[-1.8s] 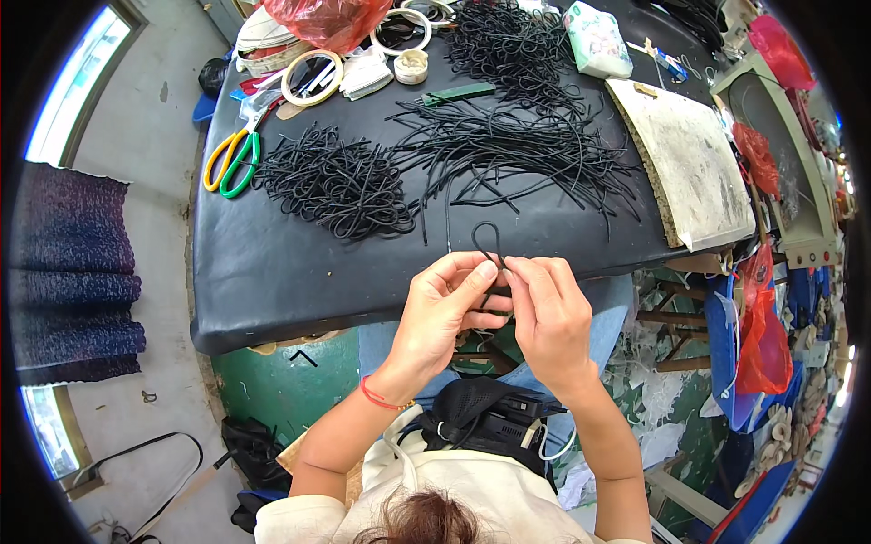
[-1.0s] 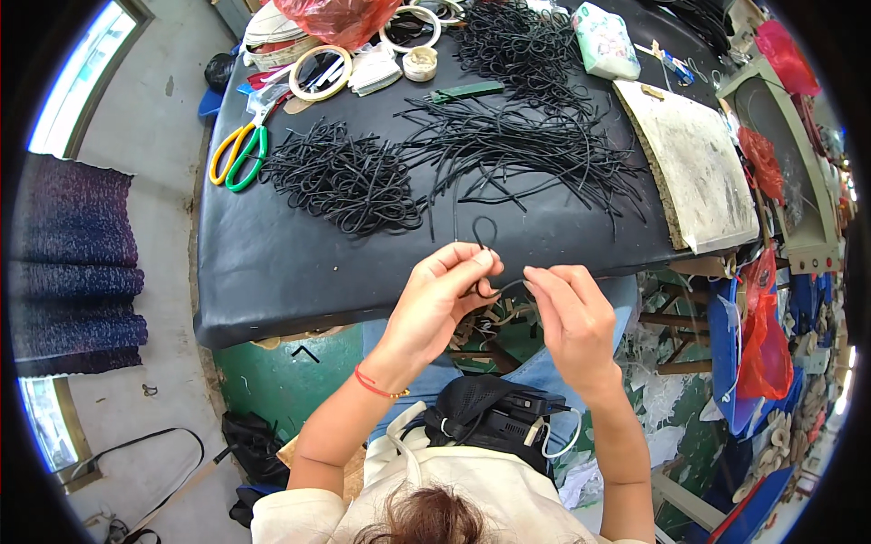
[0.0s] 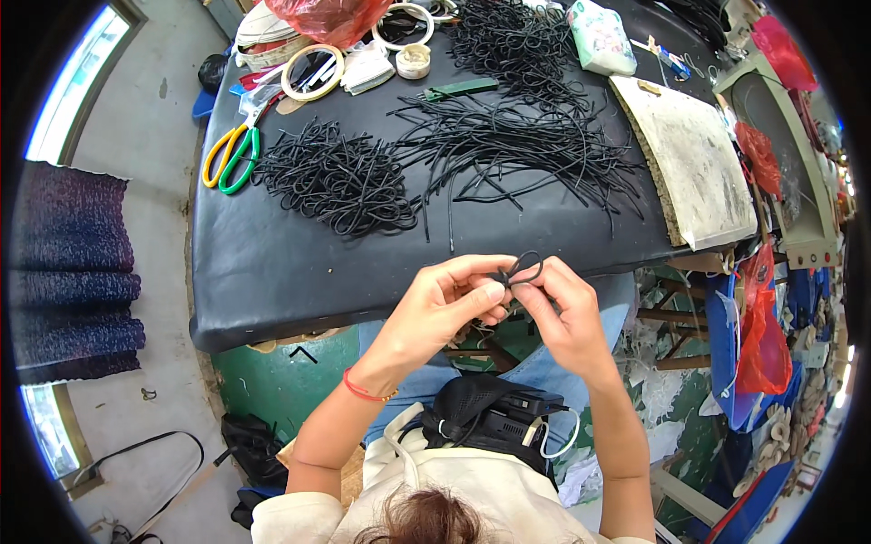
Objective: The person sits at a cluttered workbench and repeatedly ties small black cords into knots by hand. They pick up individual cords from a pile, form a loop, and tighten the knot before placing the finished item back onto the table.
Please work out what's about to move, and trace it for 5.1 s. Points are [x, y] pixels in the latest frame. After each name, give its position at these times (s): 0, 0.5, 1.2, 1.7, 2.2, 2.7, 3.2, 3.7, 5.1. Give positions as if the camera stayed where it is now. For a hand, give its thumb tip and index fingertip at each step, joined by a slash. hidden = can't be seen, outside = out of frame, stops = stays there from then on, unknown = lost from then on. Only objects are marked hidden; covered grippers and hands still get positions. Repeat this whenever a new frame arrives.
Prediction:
black cord: [506, 277] [504, 279] [510, 304] [504, 305] [512, 299] [513, 307] [512, 294] [511, 280] [512, 275]
left hand: [499, 287]/[509, 268] [496, 283]/[500, 268] [503, 313]/[502, 296] [502, 312]/[499, 308] [506, 318]/[503, 306] [510, 314]/[511, 300] [511, 299]/[512, 303] [503, 287]/[502, 289] [515, 286]/[526, 283]
right hand: [523, 287]/[521, 279] [516, 298]/[511, 287] [514, 278]/[511, 280] [514, 287]/[508, 292] [520, 270]/[516, 280] [519, 275]/[518, 283] [519, 275]/[525, 294] [526, 288]/[516, 283] [531, 263]/[518, 258]

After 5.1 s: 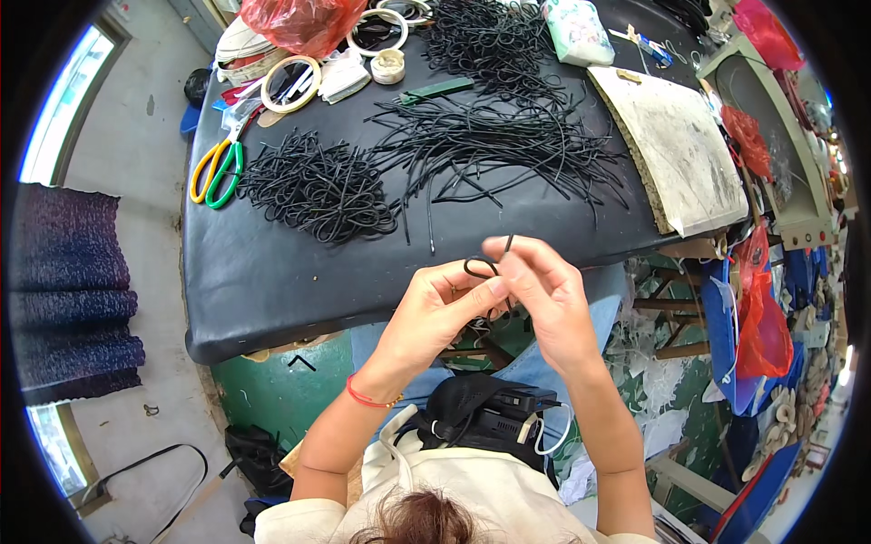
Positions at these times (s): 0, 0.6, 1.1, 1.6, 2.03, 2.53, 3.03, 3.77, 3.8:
black cord: [495, 272] [489, 269] [498, 284] [491, 288] [483, 286] [486, 283] [467, 287] hidden hidden
left hand: [499, 283]/[510, 280] [482, 273]/[490, 259] [488, 291]/[495, 284] [482, 292]/[484, 292] [467, 285]/[480, 291] [473, 282]/[478, 276] [461, 290]/[455, 293] [461, 286]/[468, 277] [463, 286]/[473, 277]
right hand: [513, 259]/[500, 255] [541, 243]/[509, 242] [507, 286]/[506, 280] [494, 298]/[497, 286] [496, 286]/[490, 281] [518, 262]/[491, 278] [485, 264]/[490, 280] [525, 246]/[518, 229] [529, 239]/[529, 222]

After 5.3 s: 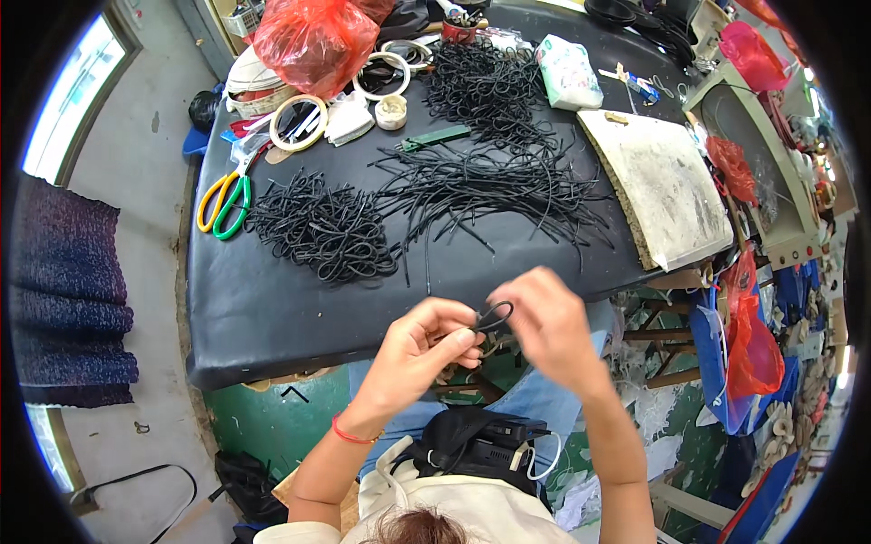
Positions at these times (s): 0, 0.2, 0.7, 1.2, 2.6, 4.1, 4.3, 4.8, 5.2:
black cord: [486, 321] [467, 315] [475, 320] [470, 330] [486, 303] [481, 318] [479, 315] [486, 333] [482, 328]
left hand: [466, 332]/[474, 312] [459, 324]/[469, 308] [465, 328]/[467, 311] [470, 347]/[454, 311] [489, 317]/[492, 296] [474, 326]/[476, 324] [472, 323]/[474, 322] [483, 347]/[487, 331] [473, 337]/[473, 330]
right hand: [501, 313]/[502, 308] [489, 339]/[483, 326] [483, 335]/[487, 330] [478, 329]/[480, 316] [514, 288]/[502, 305] [491, 332]/[486, 326] [490, 330]/[484, 324] [496, 317]/[497, 326] [505, 309]/[496, 322]

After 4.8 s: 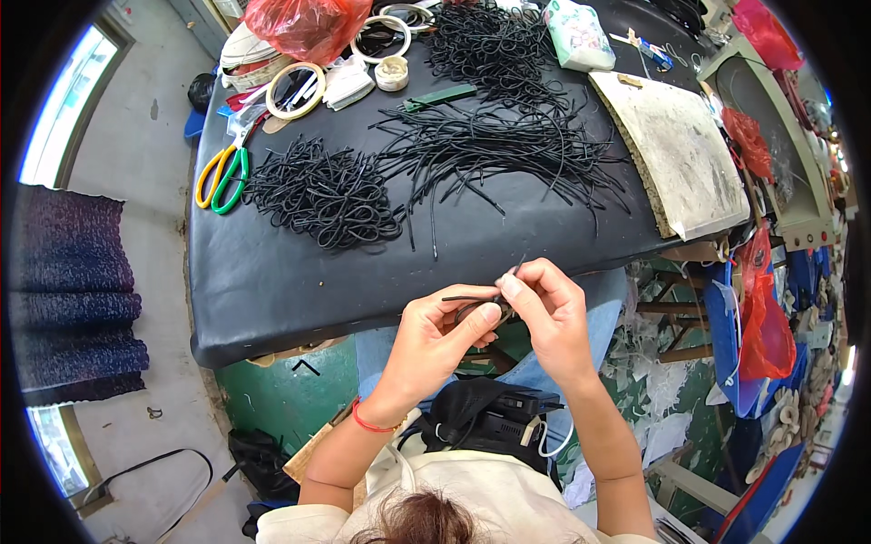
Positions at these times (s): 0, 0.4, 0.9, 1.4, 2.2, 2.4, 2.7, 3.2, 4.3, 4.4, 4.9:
black cord: [498, 299] [494, 293] [488, 280] hidden hidden hidden hidden hidden hidden hidden hidden
black cord: hidden hidden hidden [487, 165] [446, 235] [437, 235] [433, 236] [430, 261] [485, 274] [473, 264] [472, 271]
left hand: [495, 313]/[500, 297] [485, 303]/[485, 295] [452, 273]/[474, 272] [316, 188]/[288, 176] [435, 265]/[447, 263] [433, 252]/[446, 248] [433, 245]/[446, 238] [409, 235]/[419, 233] [470, 282]/[476, 272] [463, 275]/[470, 260] [465, 279]/[464, 262]
right hand: [509, 281]/[511, 291] [519, 273]/[509, 287] [552, 247]/[497, 273] [498, 173]/[492, 159] [495, 214]/[484, 195] [489, 215]/[482, 194] [461, 248]/[453, 236] [473, 260]/[473, 243] [498, 271]/[496, 262] [494, 285]/[488, 270] [487, 285]/[488, 284]

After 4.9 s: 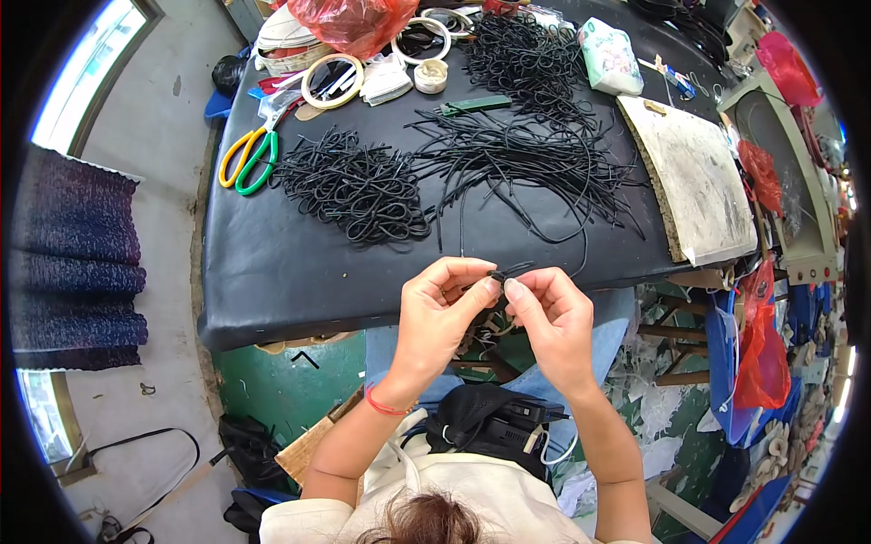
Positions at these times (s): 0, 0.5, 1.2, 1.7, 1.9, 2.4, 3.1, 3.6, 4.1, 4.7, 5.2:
black cord: [499, 276] [494, 293] [516, 299] [504, 289] [507, 290] [504, 279] [512, 300] [502, 275] [515, 292] [517, 290] [516, 298]
left hand: [493, 283]/[492, 267] [499, 304]/[487, 276] [517, 312]/[516, 308] [494, 301]/[500, 299] [499, 297]/[503, 298] [497, 279]/[507, 267] [507, 306]/[517, 312] [489, 274]/[499, 270] [510, 298]/[513, 300] [510, 298]/[513, 300] [513, 305]/[519, 296]
right hand: [513, 291]/[512, 291] [506, 290]/[504, 277] [527, 263]/[521, 276] [524, 288]/[517, 287] [519, 301]/[511, 294] [517, 310]/[511, 301] [526, 274]/[514, 288] [536, 284]/[528, 273] [528, 301]/[520, 294] [533, 280]/[521, 282] [523, 278]/[528, 289]

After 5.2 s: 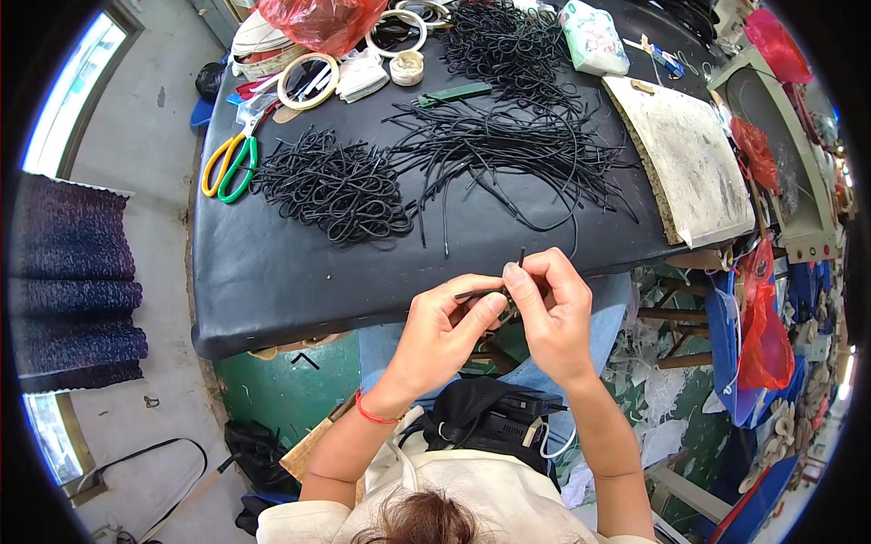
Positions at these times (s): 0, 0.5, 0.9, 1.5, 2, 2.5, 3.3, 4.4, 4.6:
black cord: [504, 291] [495, 291] [495, 288] [489, 295] [483, 286] [482, 288] [475, 283] hidden hidden
black cord: [528, 226] [528, 226] [528, 226] [528, 226] [528, 226] [528, 226] [528, 226] [517, 200] [501, 210]
left hand: [500, 299]/[506, 289] [497, 299]/[494, 294] [474, 284]/[492, 282] [456, 285]/[478, 281] [482, 299]/[479, 276] [477, 298]/[477, 281] [466, 291]/[467, 277] [322, 187]/[295, 164] [449, 237]/[451, 195]
right hand: [509, 270]/[515, 281] [505, 270]/[517, 293] [547, 247]/[502, 279] [506, 277]/[496, 281] [498, 295]/[490, 287] [497, 302]/[486, 292] [494, 278]/[487, 280] [513, 190]/[516, 182] [510, 228]/[509, 214]

